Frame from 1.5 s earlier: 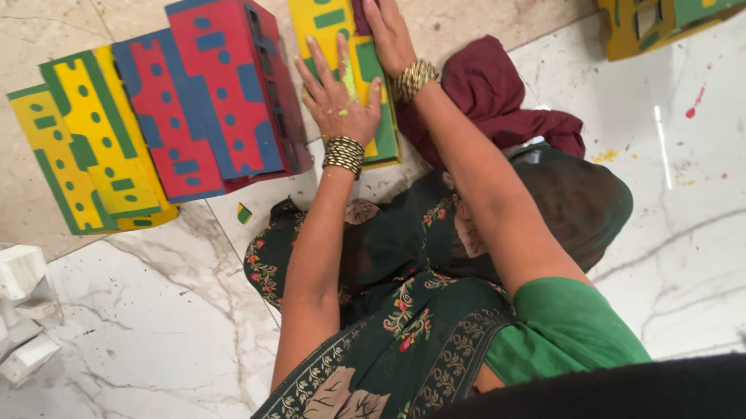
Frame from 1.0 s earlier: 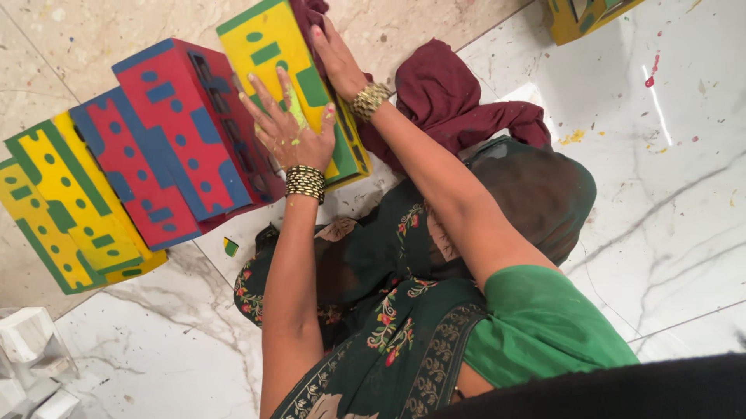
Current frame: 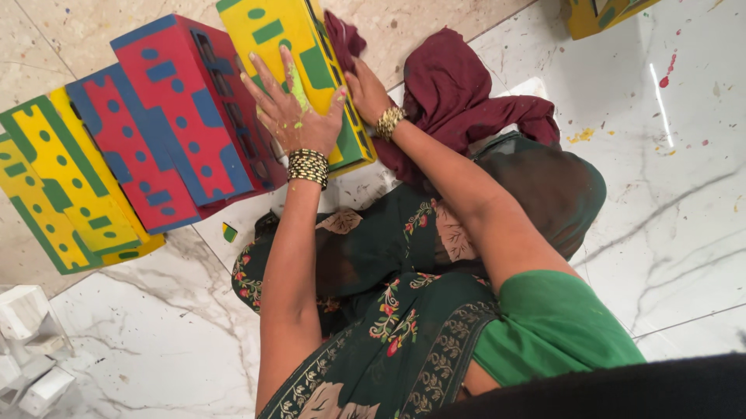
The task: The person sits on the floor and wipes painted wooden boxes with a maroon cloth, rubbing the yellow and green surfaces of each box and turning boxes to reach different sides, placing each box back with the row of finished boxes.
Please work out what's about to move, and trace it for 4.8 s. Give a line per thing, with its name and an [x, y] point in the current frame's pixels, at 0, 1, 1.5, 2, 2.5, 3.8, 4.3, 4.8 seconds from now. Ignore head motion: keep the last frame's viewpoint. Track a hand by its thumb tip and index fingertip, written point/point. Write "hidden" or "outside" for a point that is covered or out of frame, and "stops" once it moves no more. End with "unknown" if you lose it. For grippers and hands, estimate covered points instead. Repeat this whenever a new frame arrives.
yellow and green wooden box: [300, 79] [297, 80] [300, 82] [301, 83] [309, 86] [314, 102] hidden hidden
maroon cloth: [455, 99] [448, 100] [454, 102] [443, 113] [451, 99] [451, 108] [448, 105] [445, 119]
left hand: [344, 87]/[279, 45] [311, 71]/[267, 41] [312, 70]/[266, 41] [310, 68]/[250, 57] [315, 67]/[268, 54] [312, 67]/[262, 82] unknown
right hand: [338, 62]/[340, 41] [357, 108]/[345, 98] [384, 151]/[375, 151] [375, 133]/[359, 119] [380, 132]/[368, 120] [339, 109]/[343, 63] [343, 101]/[352, 62] [350, 119]/[355, 79]

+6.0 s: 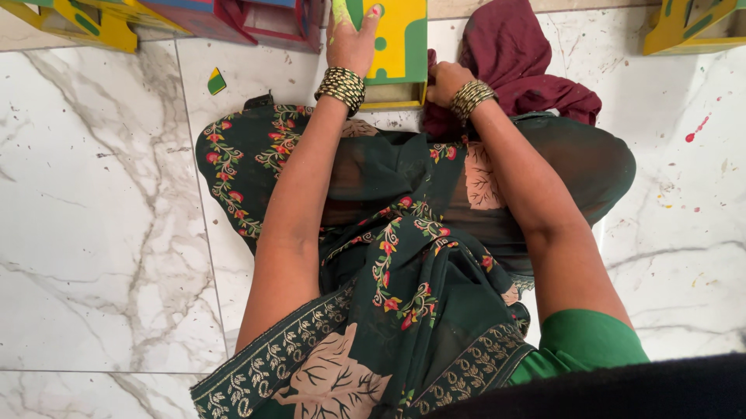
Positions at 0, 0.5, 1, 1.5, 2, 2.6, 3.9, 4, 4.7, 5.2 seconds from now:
yellow and green wooden box: [385, 44] [385, 39] [385, 31] [389, 26] [386, 16] [417, 25] outside outside [481, 10] [471, 29]
maroon cloth: [511, 70] [496, 74] [511, 65] [510, 66] [521, 68] [508, 78] [527, 58] [524, 55] [541, 47] [555, 29]
left hand: outside [380, 11]/outside [377, 19]/outside [433, 34]/outside [414, 40]/outside [411, 98]/[376, 14] [430, 64]/outside [437, 59]/outside [458, 75]/outside [465, 91]/outside
right hand: [421, 87]/[428, 76] [465, 32]/[471, 33] [439, 40]/[446, 30] [431, 45]/[441, 40] [453, 26]/outside outside outside outside [428, 78]/[445, 53] outside

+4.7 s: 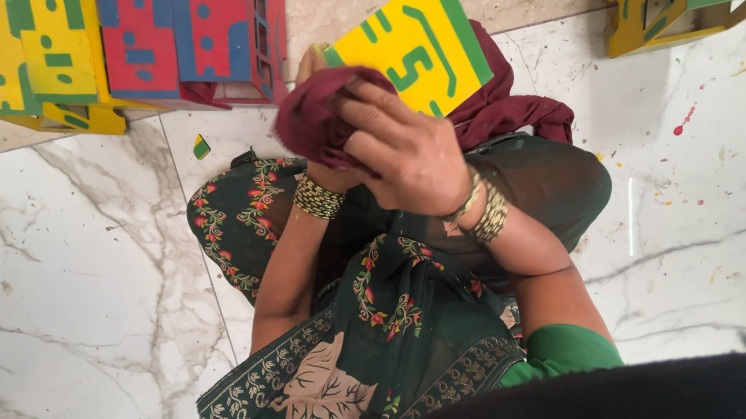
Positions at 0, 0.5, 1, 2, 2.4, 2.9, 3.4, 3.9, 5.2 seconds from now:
yellow and green wooden box: [408, 68] [399, 89] [408, 62] [411, 43] [382, 52] [338, 46] [341, 40] [356, 47] [350, 63]
maroon cloth: [455, 111] [477, 81] [492, 99] [482, 94] [489, 88] [478, 90] stops
left hand: [402, 127]/[350, 60] [412, 141]/[323, 60] [417, 122]/[332, 21] [403, 94]/[315, 23] [403, 113]/[294, 30] [375, 99]/[246, 38] [378, 84]/[247, 19] [382, 62]/[260, 0] [363, 53]/[282, 22]
right hand: [356, 151]/[361, 132] [443, 30]/outside [459, 8]/outside [377, 94]/[387, 56] [463, 16]/outside [416, 39]/[437, 2] [388, 82]/[417, 52] [409, 64]/[415, 60] [419, 34]/[419, 32]

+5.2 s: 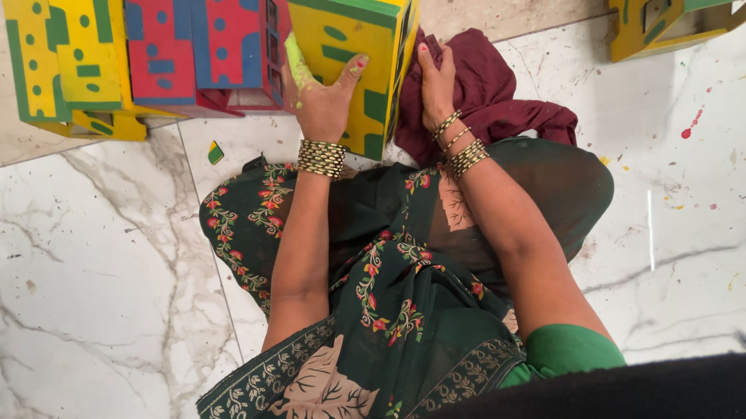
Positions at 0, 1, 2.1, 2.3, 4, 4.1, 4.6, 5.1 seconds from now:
yellow and green wooden box: [356, 68] [373, 81] [361, 76] [363, 65] [368, 58] [368, 57] [368, 52] [367, 61]
maroon cloth: [478, 95] [486, 94] [466, 82] [456, 94] hidden hidden [456, 93] [464, 89]
left hand: [367, 58]/[292, 30] [357, 39]/[317, 22] [332, 33]/[325, 10] [329, 32]/[323, 9] [335, 27]/[327, 9] [332, 27]/[326, 11] [324, 28]/[322, 14] [340, 36]/[329, 22]
right hand: [423, 41]/[423, 40] [427, 39]/[440, 34] [389, 58]/[394, 36] [337, 128]/[331, 111] unknown

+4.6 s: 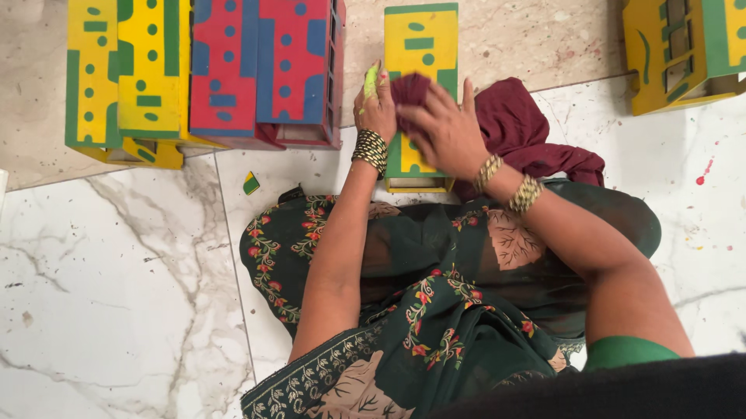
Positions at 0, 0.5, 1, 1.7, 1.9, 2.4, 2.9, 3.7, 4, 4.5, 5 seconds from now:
yellow and green wooden box: [421, 93] [419, 101] [422, 105] [375, 63] [372, 48] [381, 37] [382, 23] [379, 34] [380, 32] [376, 49] [376, 49]
yellow and green wooden box: [690, 49] [690, 49] [690, 49] [690, 49] [690, 49] [690, 49] [718, 62] [621, 60] [553, 49] [532, 54] [507, 54]
maroon cloth: [513, 134] [513, 130] [511, 146] [507, 145] [504, 150] [507, 143] [555, 142] [517, 127] [504, 139] [508, 150] [541, 166]
left hand: [384, 69]/[379, 57] [395, 77]/[384, 64] [393, 78]/[380, 69] [383, 80]/[364, 48] [388, 75]/[361, 39] [398, 62]/[353, 24] [397, 44]/[355, 5] [394, 49]/[354, 9] [393, 48]/[352, 9] [434, 79]/[426, 38] [482, 67]/[471, 38]
right hand: [414, 133]/[404, 104] [445, 66]/[473, 33] [428, 179]/[466, 160] [390, 141]/[429, 113] [376, 136]/[416, 107] [514, 125]/[507, 113] [701, 71]/[735, 81] [561, 76]/[577, 51] [514, 93]/[513, 71] [478, 147]/[477, 124] [475, 163]/[479, 152]

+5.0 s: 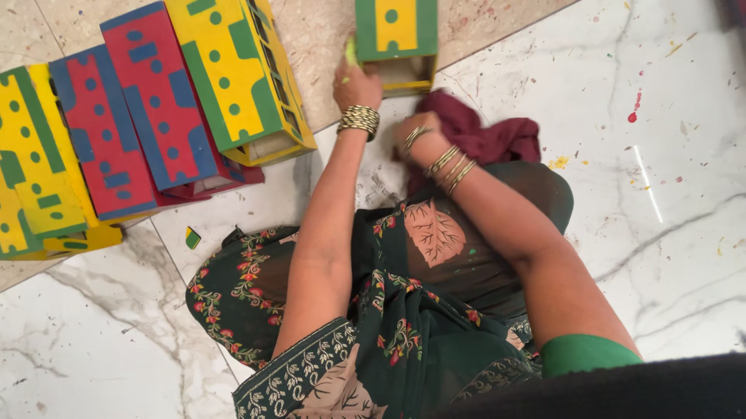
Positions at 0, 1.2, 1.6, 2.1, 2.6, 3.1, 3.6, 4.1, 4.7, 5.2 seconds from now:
yellow and green wooden box: [396, 37] [353, 111] [355, 89] [358, 102] [357, 101] [339, 109] [350, 107] [340, 108] stops
maroon cloth: [472, 137] [490, 117] [455, 129] [457, 113] [478, 114] [485, 118] [483, 114] [483, 113] [483, 112] [489, 114]
left hand: [372, 60]/[351, 33] [356, 202]/[331, 167] [342, 148]/[337, 137] [342, 143]/[321, 125] [341, 141]/[320, 118] [329, 144]/[309, 127] [338, 143]/[312, 121] stops
right hand: [406, 153]/[409, 139] [397, 72]/[393, 51] [329, 155]/[322, 132] [327, 103]/[317, 78] [350, 49]/outside [367, 126]/[400, 108] [372, 59]/[368, 46] [399, 41]/[371, 43] [390, 48]/[368, 39] [372, 60]/[356, 76]

